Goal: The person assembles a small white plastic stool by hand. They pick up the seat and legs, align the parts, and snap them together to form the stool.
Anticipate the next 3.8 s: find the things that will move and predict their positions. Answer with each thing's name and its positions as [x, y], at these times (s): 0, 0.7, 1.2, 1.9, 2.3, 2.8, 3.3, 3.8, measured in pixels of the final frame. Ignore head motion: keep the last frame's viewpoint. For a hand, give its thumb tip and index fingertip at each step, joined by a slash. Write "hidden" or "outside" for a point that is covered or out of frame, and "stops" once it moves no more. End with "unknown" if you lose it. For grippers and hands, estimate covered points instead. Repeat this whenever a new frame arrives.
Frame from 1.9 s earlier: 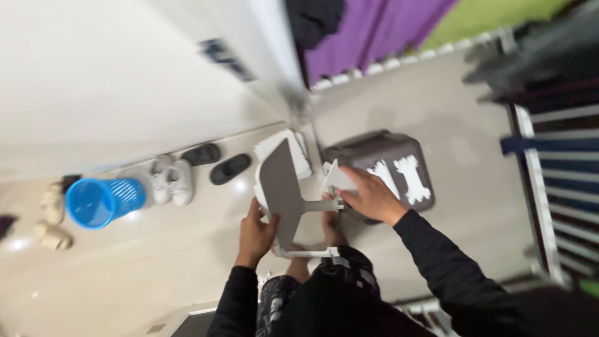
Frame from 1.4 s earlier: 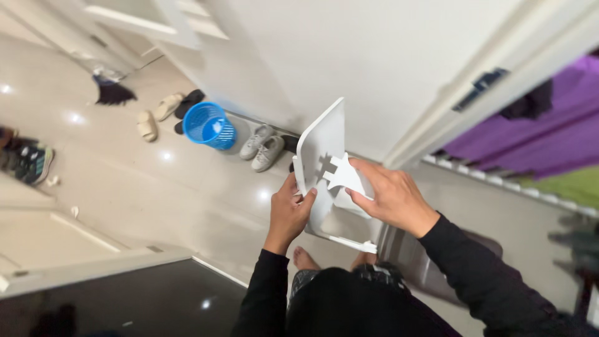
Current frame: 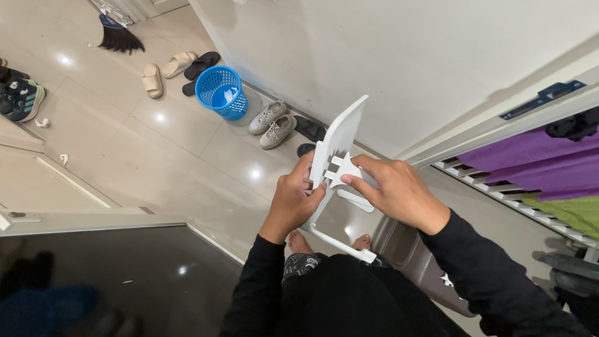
white plastic panel with legs: [337, 150] [354, 154] [354, 162] [355, 175] [352, 161] [340, 162] [377, 169] [396, 200]
white plastic leg: [348, 172] [359, 175] [374, 200] [367, 217] [362, 190] [286, 155] [322, 192] [373, 222]
left hand: [323, 185]/[319, 150] [340, 190]/[340, 153] [345, 189]/[346, 160] [343, 192]/[347, 174] [333, 173]/[334, 149] [298, 167]/[301, 161] [296, 178]/[294, 159] [373, 201]/[376, 190]
right hand: [344, 177]/[348, 166] [349, 179]/[356, 177] [370, 176]/[371, 154] [375, 186]/[364, 165] [384, 167]/[389, 126] [437, 171]/[419, 171] [423, 187]/[418, 185] [417, 209]/[416, 199]

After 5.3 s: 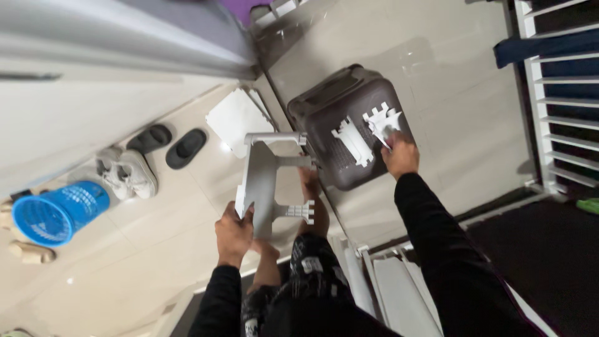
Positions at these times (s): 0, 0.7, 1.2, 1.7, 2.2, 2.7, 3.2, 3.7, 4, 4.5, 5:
white plastic panel with legs: [260, 187] [205, 238] [114, 250] [79, 282] [91, 303] [89, 315] [123, 305] [105, 314] [124, 301] [135, 335] outside
white plastic leg: [294, 212] [252, 256] hidden hidden hidden hidden hidden hidden hidden hidden hidden
white plastic leg: [386, 131] [268, 234] [148, 311] [168, 322] outside outside [181, 335] outside [198, 333] outside outside
left hand: [251, 209]/[244, 209] [205, 265]/[194, 248] [140, 303]/[124, 275] [104, 333]/[88, 302] outside/[79, 324] outside/[74, 335] outside/[107, 321] outside outside/[112, 330] outside/[109, 330] outside
right hand: [384, 146]/[391, 140] [262, 247]/[270, 223] [156, 327]/[132, 293] [138, 327]/[144, 303] outside/[136, 325] [137, 334]/[145, 310] outside/[149, 304] outside/[148, 307] [149, 326]/[158, 302] outside [181, 334]/outside

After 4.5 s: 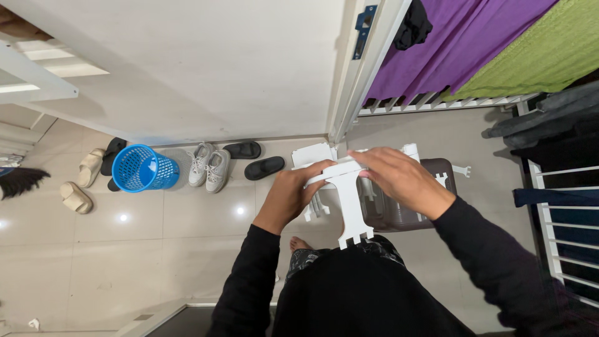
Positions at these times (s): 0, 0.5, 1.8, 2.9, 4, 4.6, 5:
white plastic panel with legs: [356, 165] [351, 176] [387, 213] [425, 200] [445, 157] [449, 167] [449, 168]
white plastic leg: [351, 210] [348, 222] [431, 245] [429, 235] [476, 179] [474, 187] [474, 187]
left hand: [325, 181]/[332, 163] [332, 205]/[335, 175] [338, 207]/[342, 204] [426, 234]/[415, 226] [457, 174]/[455, 173] [457, 180]/[457, 182] [457, 181]/[455, 182]
right hand: [363, 178]/[352, 151] [361, 188]/[348, 168] [430, 229]/[420, 228] [517, 193]/[503, 192] [475, 182]/[473, 176] [469, 186]/[470, 185] [467, 191]/[467, 189]

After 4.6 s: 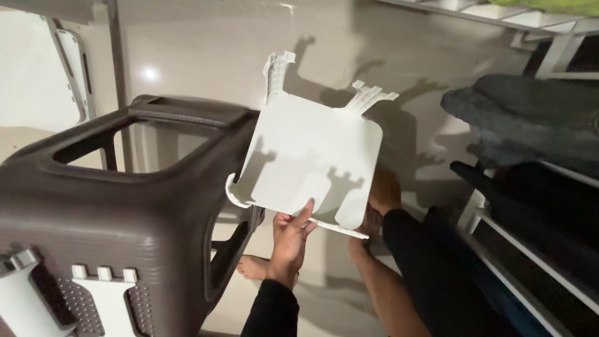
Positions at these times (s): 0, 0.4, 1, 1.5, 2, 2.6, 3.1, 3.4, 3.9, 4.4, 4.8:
white plastic panel with legs: [314, 161] [316, 161] [328, 166] [344, 204] outside outside outside outside outside outside outside
white plastic leg: [335, 227] [339, 222] [344, 227] [363, 277] outside outside outside outside outside outside outside
white plastic leg: hidden hidden hidden hidden [413, 286] [256, 260] [238, 253] stops
flat white square panel: [33, 70] [33, 70] [33, 70] [33, 70] [33, 70] [33, 70] [33, 70] [33, 70] [33, 70] [33, 70] [9, 33]
left hand: [311, 201]/[311, 203] [314, 200]/[312, 198] [321, 207]/[316, 207] [338, 254]/[331, 242] outside outside outside outside outside outside outside
right hand: [361, 176]/[365, 171] [356, 181]/[359, 174] [366, 179]/[368, 172] [376, 202]/[378, 191] outside/[435, 307] outside/[257, 326] outside outside outside [24, 92]/[10, 86] [36, 81]/[36, 79]

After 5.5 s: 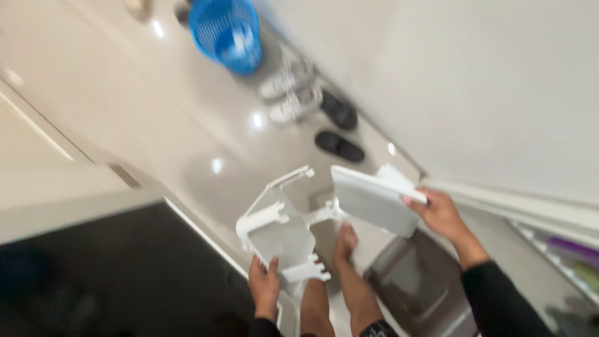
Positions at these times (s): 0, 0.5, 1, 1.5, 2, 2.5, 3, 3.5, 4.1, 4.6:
white plastic panel with legs: [279, 234] [272, 246] [298, 240] [303, 235] [360, 247] [339, 241] [352, 218] [407, 284] outside outside
white plastic leg: [303, 271] [303, 290] [357, 296] [364, 310] [383, 336] [362, 317] [358, 331] outside outside outside
flat white square panel: [376, 199] [445, 191] [393, 217] [416, 230] outside outside outside outside outside outside
left hand: [275, 258]/[267, 250] [271, 290]/[247, 268] [332, 288]/[303, 256] [351, 295]/[321, 257] [369, 309]/[353, 266] [342, 282]/[328, 240] [323, 277]/[313, 243] [374, 323]/[352, 312] outside/[432, 334] outside
right hand: [405, 200]/[407, 198] [538, 239]/[517, 225] [440, 322]/[424, 287] outside/[439, 312] outside/[591, 328] outside/[516, 331] outside/[489, 315] outside/[460, 336] outside [469, 311]/[461, 320]

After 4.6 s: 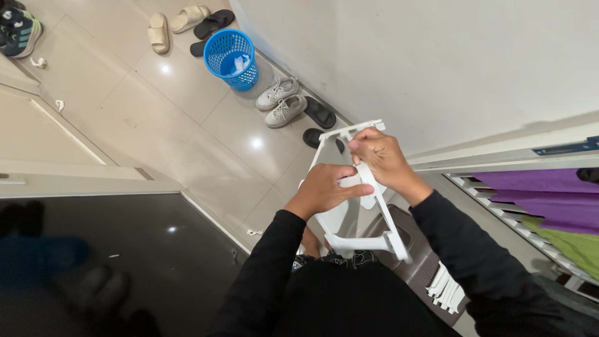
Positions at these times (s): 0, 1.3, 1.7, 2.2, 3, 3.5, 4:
white plastic panel with legs: [332, 192] [300, 181] [314, 186] [320, 190] [316, 188] [316, 188] [319, 193]
white plastic leg: [359, 243] [325, 224] [336, 226] [342, 229] stops
flat white square panel: [382, 201] [347, 168] [372, 157] [395, 130] [365, 146] [365, 148] [363, 154]
left hand: [371, 192]/[350, 188] [330, 178]/[323, 180] [334, 191]/[317, 200] [339, 189]/[332, 196] [349, 189]/[344, 190] [348, 182]/[343, 188] [331, 168]/[344, 180]
right hand: [349, 145]/[353, 158] [345, 170]/[333, 179] [373, 166]/[357, 165] [371, 168]/[363, 165] [371, 166]/[359, 168] [368, 168]/[354, 168] [353, 198]/[367, 199]

